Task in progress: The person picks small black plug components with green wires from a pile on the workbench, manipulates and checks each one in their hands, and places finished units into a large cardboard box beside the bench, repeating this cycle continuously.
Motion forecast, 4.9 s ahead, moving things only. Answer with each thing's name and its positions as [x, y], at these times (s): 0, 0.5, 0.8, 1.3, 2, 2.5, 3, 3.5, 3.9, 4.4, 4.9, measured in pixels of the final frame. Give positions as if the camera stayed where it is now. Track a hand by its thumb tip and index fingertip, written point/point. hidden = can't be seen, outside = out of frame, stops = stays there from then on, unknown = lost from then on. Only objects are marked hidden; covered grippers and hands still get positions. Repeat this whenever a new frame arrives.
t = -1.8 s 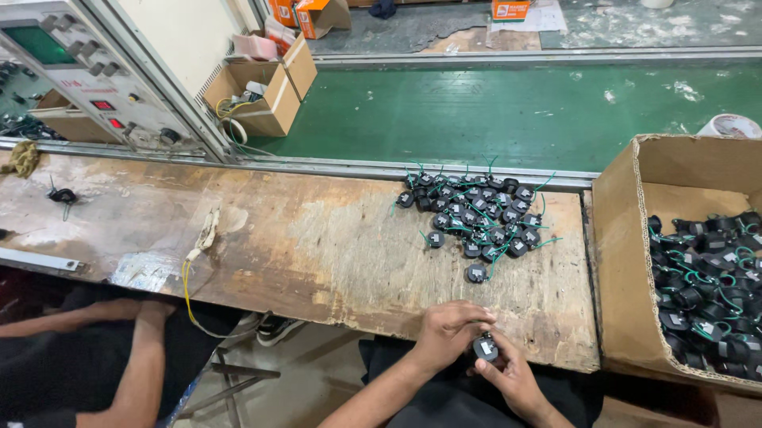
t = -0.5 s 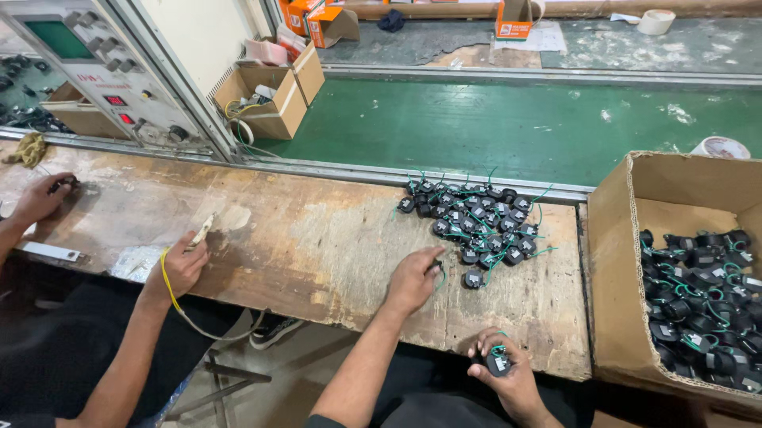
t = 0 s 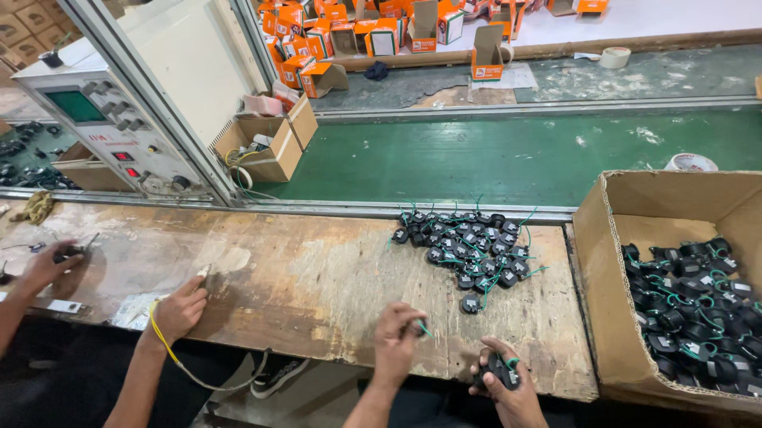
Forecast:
black plug with green wire: [505, 373] [496, 385] [492, 386] [499, 383] [679, 361] hidden hidden hidden hidden hidden hidden
black plug with green wire: [413, 326] [449, 355] [471, 373] [476, 368] [651, 332] hidden hidden hidden hidden hidden hidden
black plug with green wire: hidden hidden hidden hidden hidden hidden hidden hidden [394, 284] [392, 293] [383, 299]
black plug with green wire: hidden hidden hidden hidden hidden hidden hidden [419, 260] [417, 291] stops
black plug with green wire: hidden hidden hidden hidden hidden hidden hidden [401, 252] [401, 274] stops
left hand: [422, 324]/[428, 317] [476, 376]/[476, 362] [469, 367]/[461, 360] [470, 360]/[475, 349] [405, 298]/[401, 287] [399, 287]/[388, 269] [422, 215]/[411, 191] [421, 247]/[415, 232] [404, 302]/[391, 274] [403, 292]/[396, 283] [384, 289]/[376, 274]
right hand: [479, 375]/[481, 341] [465, 389]/[463, 367] [461, 390]/[464, 367] [468, 383]/[472, 361] [633, 327]/[646, 314] [578, 325]/[597, 307] [451, 367]/[440, 337] [461, 351]/[454, 339] [466, 355]/[459, 344] [462, 362]/[453, 351] [461, 358]/[452, 345]

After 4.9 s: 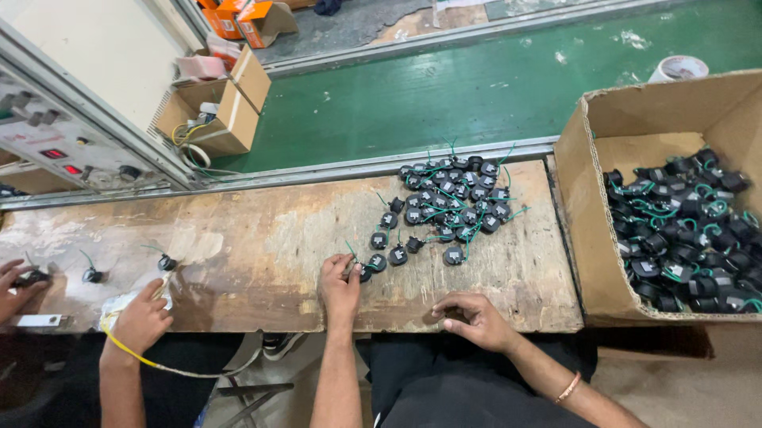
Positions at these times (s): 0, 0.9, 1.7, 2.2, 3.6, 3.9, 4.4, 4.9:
black plug with green wire: [361, 273] [343, 283] [437, 312] [453, 308] hidden hidden hidden hidden
black plug with green wire: [377, 263] [377, 263] [377, 263] [377, 263] [449, 314] [451, 303] [456, 308] [467, 307]
black plug with green wire: [398, 256] [398, 256] [398, 256] [398, 256] [398, 256] [398, 256] [398, 256] [391, 278]
left hand: [361, 263]/[350, 249] [341, 283]/[345, 270] [432, 312]/[423, 306] [355, 277]/[344, 260] [447, 288]/[448, 283] [444, 300]/[436, 295] [416, 278]/[404, 270] [394, 272]/[389, 266]
right hand: [446, 323]/[436, 311] [443, 317]/[434, 292] [431, 326]/[430, 307] [438, 318]/[437, 300] [441, 328]/[441, 302] [443, 317]/[441, 297] [440, 319]/[441, 304] [448, 310]/[443, 297]

